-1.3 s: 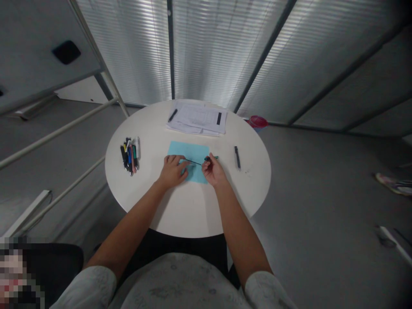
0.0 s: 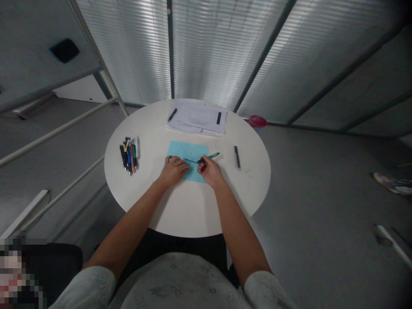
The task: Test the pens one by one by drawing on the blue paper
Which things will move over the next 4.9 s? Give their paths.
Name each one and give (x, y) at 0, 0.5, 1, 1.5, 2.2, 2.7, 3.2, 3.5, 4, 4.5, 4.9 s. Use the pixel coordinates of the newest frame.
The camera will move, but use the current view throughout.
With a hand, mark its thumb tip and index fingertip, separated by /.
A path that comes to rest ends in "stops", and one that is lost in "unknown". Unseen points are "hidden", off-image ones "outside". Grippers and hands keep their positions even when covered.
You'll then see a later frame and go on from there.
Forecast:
green pen with black grip: (208, 158) (205, 159) (206, 158) (205, 158) (203, 158) (203, 159) (201, 158) (200, 159) (196, 161) (191, 161) (185, 162)
left hand: (187, 169)/(190, 169) (183, 164)/(186, 159) (188, 168)/(191, 165) (188, 167)/(190, 165) (188, 166)/(190, 164) (188, 167)/(191, 164) (189, 168)/(192, 164) (190, 169)/(192, 163) (188, 167)/(190, 161) (186, 164)/(186, 160) (179, 159)/(177, 147)
right hand: (203, 154)/(202, 159) (198, 159)/(199, 160) (201, 155)/(200, 158) (199, 156)/(199, 159) (196, 159)/(196, 160) (195, 159)/(197, 157) (194, 160)/(194, 160) (194, 160)/(193, 162) (198, 156)/(194, 159) (200, 157)/(199, 158) (191, 166)/(189, 162)

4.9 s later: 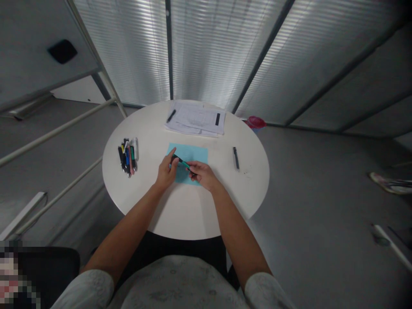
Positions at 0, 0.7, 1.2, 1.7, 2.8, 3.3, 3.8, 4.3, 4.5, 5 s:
green pen with black grip: (184, 164) (203, 151) (205, 156) (207, 162) (196, 163) (191, 170) (193, 165) (189, 160) (195, 163) (189, 165)
thin black ink refill: hidden (191, 164) (191, 164) (191, 164) (191, 160) (184, 163) (174, 157) (171, 156) (169, 155) (176, 159)
left hand: (177, 161)/(176, 149) (172, 162)/(174, 153) (166, 159)/(167, 155) (167, 162)/(169, 156) (176, 164)/(178, 159) (184, 165)/(186, 165) (175, 157)/(176, 160) (173, 155)/(173, 159) (171, 155)/(172, 158) (177, 157)/(177, 160)
right hand: (190, 168)/(188, 164) (203, 161)/(204, 155) (206, 161)/(207, 157) (208, 165)/(206, 162) (198, 164)/(196, 163) (192, 166)/(189, 166) (192, 166)/(191, 158) (190, 165)/(188, 154) (192, 166)/(187, 155) (187, 166)/(185, 157)

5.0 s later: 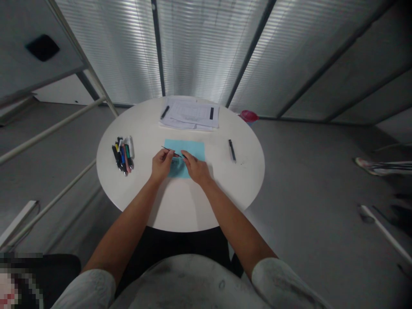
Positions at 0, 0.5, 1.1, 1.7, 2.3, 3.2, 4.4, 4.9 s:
green pen with black grip: (185, 159) (183, 158) (183, 159) (184, 160) (187, 162) (189, 161) (203, 152) (198, 153)
left hand: (173, 152)/(174, 155) (174, 152)/(174, 154) (169, 149)/(171, 151) (169, 149)/(170, 151) (169, 147)/(169, 150) (180, 154)/(180, 158) (177, 161)/(178, 159) (179, 161)/(180, 159)
right hand: (184, 160)/(181, 151) (183, 162)/(179, 155) (185, 162)/(180, 155) (185, 162)/(180, 156) (184, 162)/(179, 156) (186, 160)/(182, 156) (200, 152)/(197, 148) (195, 152)/(192, 151)

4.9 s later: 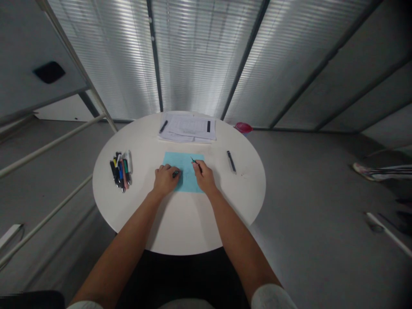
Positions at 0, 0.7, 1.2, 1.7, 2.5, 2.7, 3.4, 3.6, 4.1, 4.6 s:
green pen with black grip: (198, 166) (195, 167) (187, 169) (188, 162) (184, 166) stops
left hand: (179, 174)/(179, 172) (176, 169)/(176, 169) (168, 162)/(168, 162) (176, 150)/(175, 152) (176, 155)/(177, 157) stops
right hand: (195, 165)/(192, 164) (191, 166)/(188, 162) (186, 169)/(181, 163) (185, 162)/(181, 156) (181, 164)/(178, 161) stops

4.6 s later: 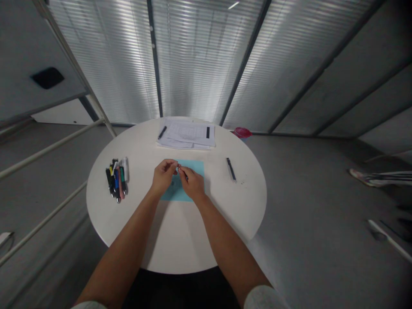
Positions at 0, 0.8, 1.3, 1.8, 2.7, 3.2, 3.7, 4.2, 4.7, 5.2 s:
left hand: (177, 164)/(177, 164) (178, 165)/(179, 165) (178, 165)/(180, 165) (176, 163)/(178, 163) (181, 166)/(181, 170) (182, 167)/(184, 167) (182, 167)/(182, 167) (180, 165)/(180, 165) (180, 166)/(181, 167) (176, 175)/(172, 172)

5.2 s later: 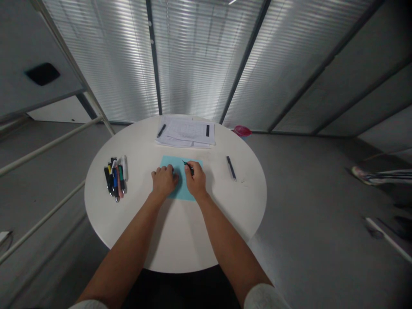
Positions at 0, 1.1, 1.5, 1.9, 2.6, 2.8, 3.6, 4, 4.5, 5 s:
green pen with black grip: (191, 168) (188, 169) (188, 169) (189, 170) (188, 170) (187, 170) (185, 170) (184, 173) stops
left hand: (176, 173)/(173, 171) (172, 163)/(173, 164) (171, 170)/(166, 165) (173, 169)/(170, 164) (179, 163)/(177, 164) (181, 165)/(181, 166) (179, 165)/(178, 166) (177, 168)/(177, 168) stops

